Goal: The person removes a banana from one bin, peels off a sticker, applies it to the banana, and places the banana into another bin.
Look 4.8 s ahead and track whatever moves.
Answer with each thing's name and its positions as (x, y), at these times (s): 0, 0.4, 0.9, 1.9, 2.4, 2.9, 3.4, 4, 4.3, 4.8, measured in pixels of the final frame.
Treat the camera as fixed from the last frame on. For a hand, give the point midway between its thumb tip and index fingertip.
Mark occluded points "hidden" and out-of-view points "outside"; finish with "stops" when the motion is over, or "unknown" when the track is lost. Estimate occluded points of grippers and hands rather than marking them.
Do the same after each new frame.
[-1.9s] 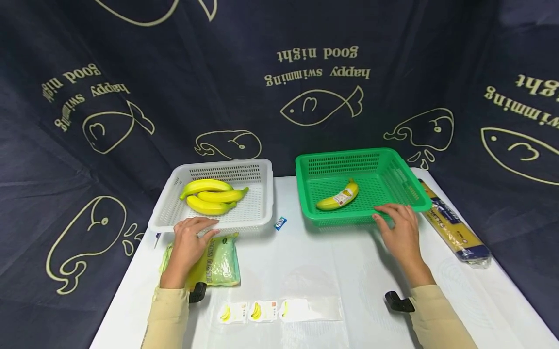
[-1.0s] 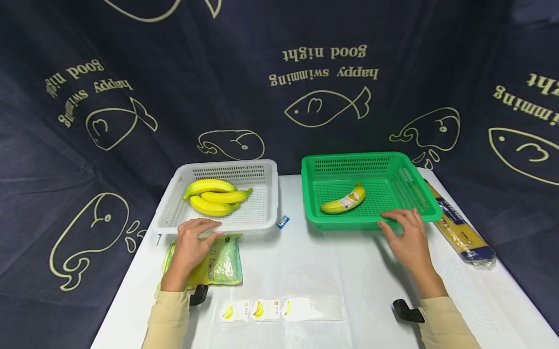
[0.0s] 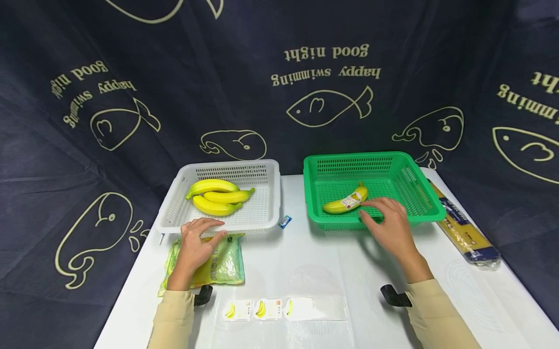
right hand: (363, 210) (334, 204) (323, 224) (307, 217) (282, 200) (260, 194) (235, 198) (223, 206) (223, 207) (226, 217)

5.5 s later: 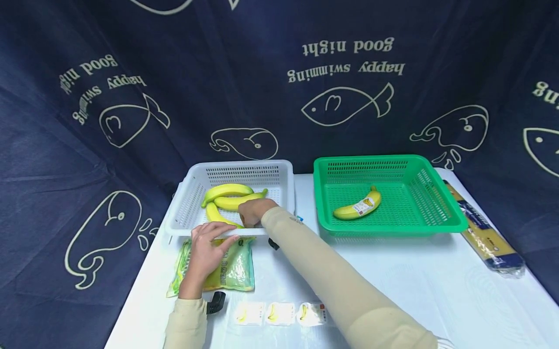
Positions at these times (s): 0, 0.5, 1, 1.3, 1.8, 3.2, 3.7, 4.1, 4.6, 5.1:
yellow banana: (220, 219) (225, 221) (230, 221) (237, 219) (242, 218) (274, 226) (286, 245) (294, 255) (299, 267) (306, 273)
right hand: (248, 229) (255, 221) (248, 209) (252, 204) (254, 199) (305, 217) (322, 236) (329, 248) (333, 260) (338, 265)

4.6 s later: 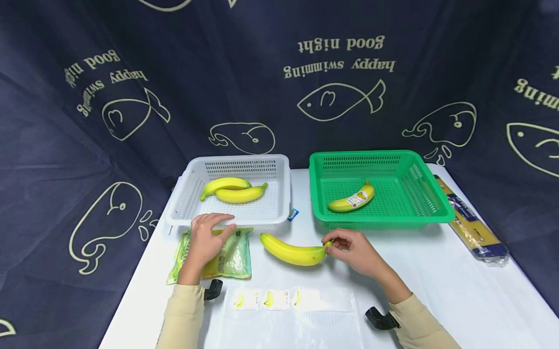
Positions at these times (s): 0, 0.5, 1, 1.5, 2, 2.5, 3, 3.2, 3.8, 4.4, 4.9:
yellow banana: (293, 254) (300, 261) (302, 259) stops
left hand: (234, 222) (235, 222) (234, 222) (234, 222) (224, 222) (241, 245) (277, 278) (287, 295) (287, 302) (286, 304) (290, 293)
right hand: (326, 248) (331, 253) (333, 259) (334, 263) stops

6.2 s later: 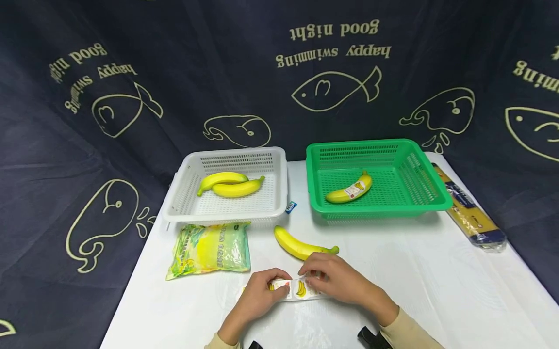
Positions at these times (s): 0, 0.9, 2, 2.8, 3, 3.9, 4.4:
white sticker with banana picture: (307, 288) (306, 290) (302, 296) (303, 299) (303, 300) (309, 291) (313, 289)
right hand: (305, 279) (301, 293) (297, 294) (301, 294) (303, 295) (315, 290) (319, 282)

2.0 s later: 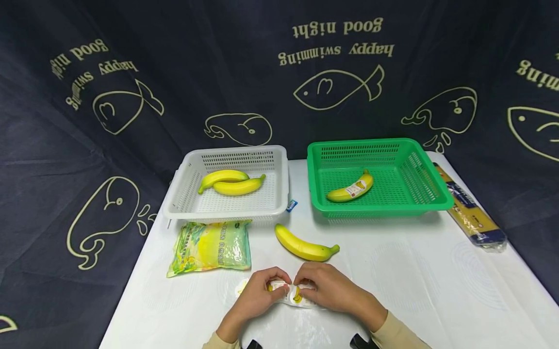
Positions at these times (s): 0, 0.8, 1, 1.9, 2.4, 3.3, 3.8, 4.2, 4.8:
white sticker with banana picture: (303, 295) (304, 297) (304, 298) (311, 289) (314, 287) (315, 289) (317, 288) (318, 285) (318, 267)
left hand: (290, 288) (292, 288) (293, 288) (293, 290) (293, 290) (295, 243) (299, 250) (298, 258) (306, 264)
right hand: (298, 292) (302, 292) (304, 293) (317, 289) (320, 281) (321, 284) (322, 282) (324, 278) (325, 261)

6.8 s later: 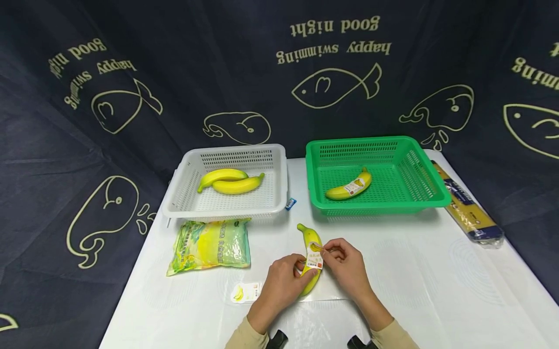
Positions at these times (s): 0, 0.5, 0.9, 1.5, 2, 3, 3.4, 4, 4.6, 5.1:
right hand: (324, 252) (323, 254) (330, 250) (324, 250) (324, 252) (322, 252) (321, 249) (322, 261) (320, 263) (318, 269)

